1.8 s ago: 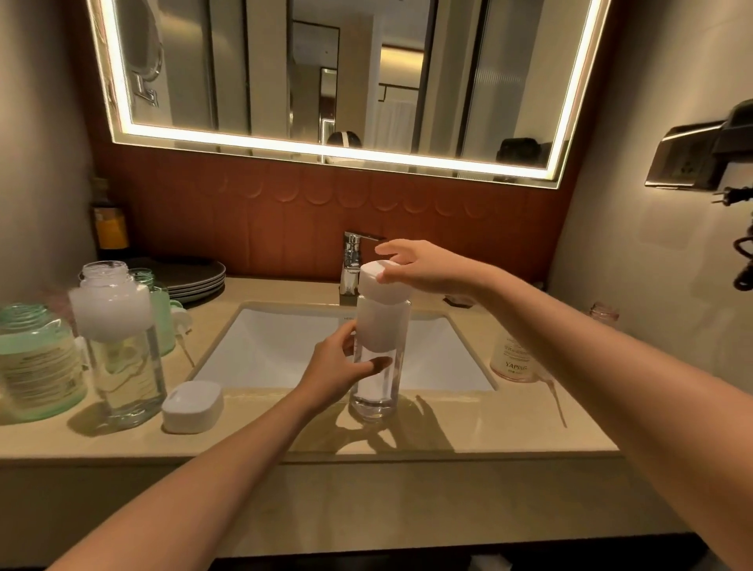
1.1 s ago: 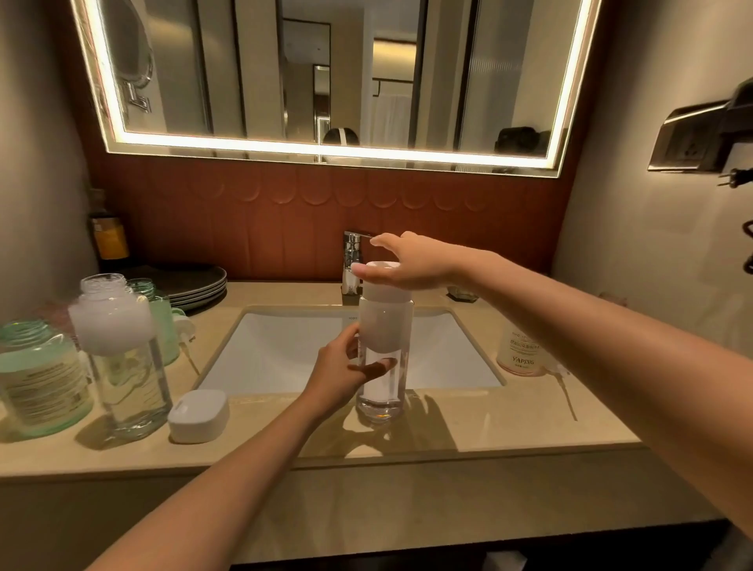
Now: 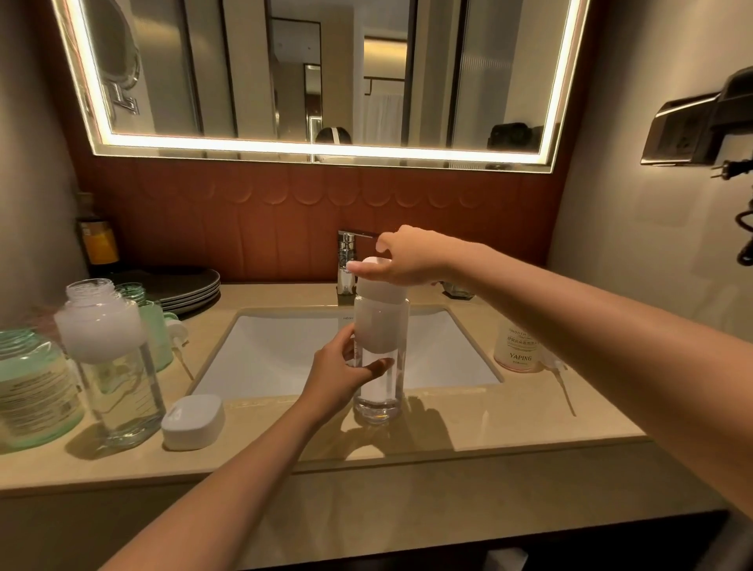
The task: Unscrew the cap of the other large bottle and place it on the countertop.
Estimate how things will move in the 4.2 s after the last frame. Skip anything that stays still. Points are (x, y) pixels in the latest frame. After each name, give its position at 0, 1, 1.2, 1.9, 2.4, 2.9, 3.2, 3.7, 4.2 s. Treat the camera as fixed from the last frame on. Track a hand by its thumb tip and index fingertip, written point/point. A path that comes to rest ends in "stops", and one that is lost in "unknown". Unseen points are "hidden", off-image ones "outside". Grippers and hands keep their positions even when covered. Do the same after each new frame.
right hand: (343, 263)/(376, 255) (347, 271)/(368, 254) (357, 279)/(366, 264) (346, 279)/(352, 242) (338, 275)/(347, 246) (357, 287)/(346, 262) (339, 279)/(374, 256) (341, 274)/(372, 252) (339, 275)/(367, 248)

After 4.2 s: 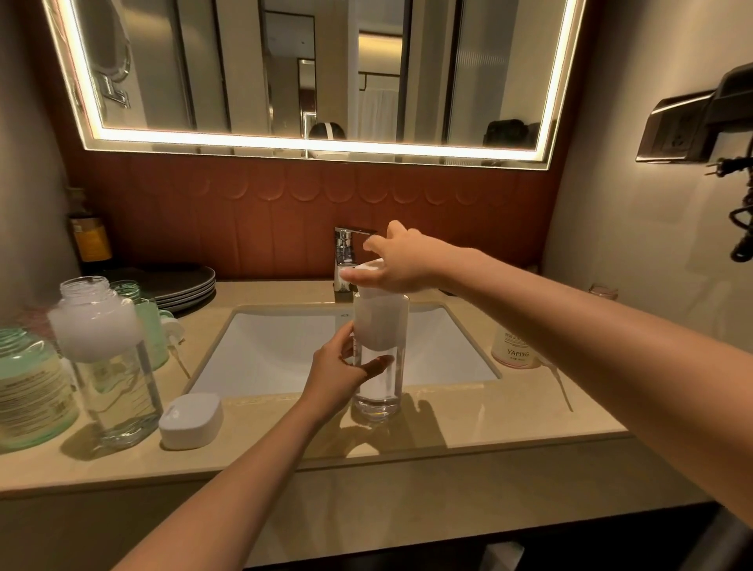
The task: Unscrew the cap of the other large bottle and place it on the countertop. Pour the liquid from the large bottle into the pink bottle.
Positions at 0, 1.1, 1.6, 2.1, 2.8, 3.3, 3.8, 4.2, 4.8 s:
large clear bottle: (379, 348) (437, 346) (497, 338) (498, 337) (470, 332) (416, 315) (418, 307) (413, 301) (409, 294)
white bottle cap: (380, 274) (554, 316) (620, 376) (617, 383) stops
pink labeled bottle: (516, 347) (516, 347) (516, 347) (516, 347) (526, 342) (477, 363) stops
left hand: (391, 355)/(371, 317) (448, 356)/(429, 320) (509, 348)/(488, 313) (524, 358)/(487, 315) (490, 350)/(459, 310) (419, 345)/(407, 293) (411, 335)/(412, 285) (402, 333)/(412, 283) (397, 323)/(415, 275)
right hand: (339, 272)/(366, 244) (530, 310)/(541, 296) (584, 374)/(590, 345) (539, 316)/(562, 299) (506, 330)/(532, 308) (452, 348)/(485, 319) stops

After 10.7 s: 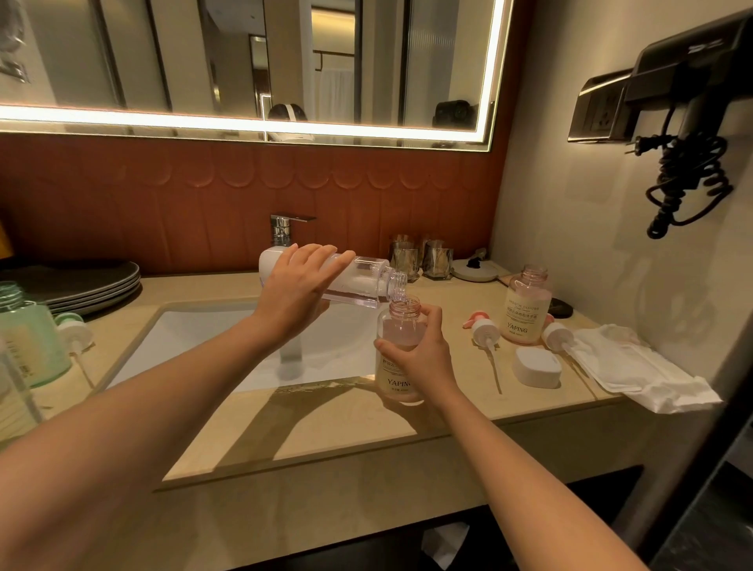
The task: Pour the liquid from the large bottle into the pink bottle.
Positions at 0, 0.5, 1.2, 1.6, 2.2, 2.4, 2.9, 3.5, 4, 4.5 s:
large clear bottle: (334, 277) (334, 276) (334, 276) (335, 276) (352, 302) (368, 305) (388, 300) (429, 298) (421, 295) (364, 291)
pink labeled bottle: (401, 351) (402, 351) (403, 350) (402, 350) (440, 340) (446, 328) (443, 299) (450, 299) stops
pink labeled bottle: (526, 306) (526, 306) (526, 306) (526, 306) (526, 306) (526, 306) (526, 306) (528, 305) (529, 304) (457, 303)
left hand: (320, 304)/(344, 255) (321, 306)/(344, 255) (321, 305)/(344, 255) (321, 305)/(344, 255) (358, 324)/(357, 268) (380, 326)/(361, 274) (402, 318)/(379, 278) (442, 319)/(419, 279) (435, 316)/(411, 274) (378, 317)/(358, 263)
right hand: (375, 340)/(413, 305) (376, 339)/(412, 304) (375, 340)/(413, 305) (376, 339)/(414, 304) (416, 329)/(452, 293) (427, 314)/(463, 286) (427, 287)/(462, 268) (518, 290)/(554, 276) (511, 290)/(553, 269) (439, 294)/(475, 263)

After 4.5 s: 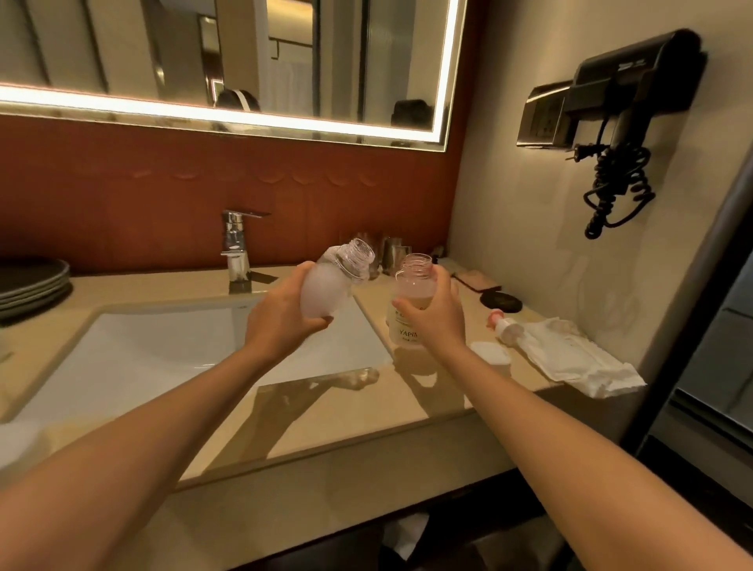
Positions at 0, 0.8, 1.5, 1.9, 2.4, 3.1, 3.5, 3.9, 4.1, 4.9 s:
large clear bottle: (320, 291) (274, 309) (273, 285) (273, 283) (273, 280) stops
pink labeled bottle: (413, 301) (347, 348) stops
left hand: (334, 317)/(313, 263) (278, 337)/(271, 279) (267, 320)/(281, 264) (262, 317)/(282, 261) (261, 313)/(283, 259) (262, 310)/(285, 256) (261, 306)/(285, 257) stops
right hand: (395, 293)/(430, 262) (323, 342)/(361, 311) stops

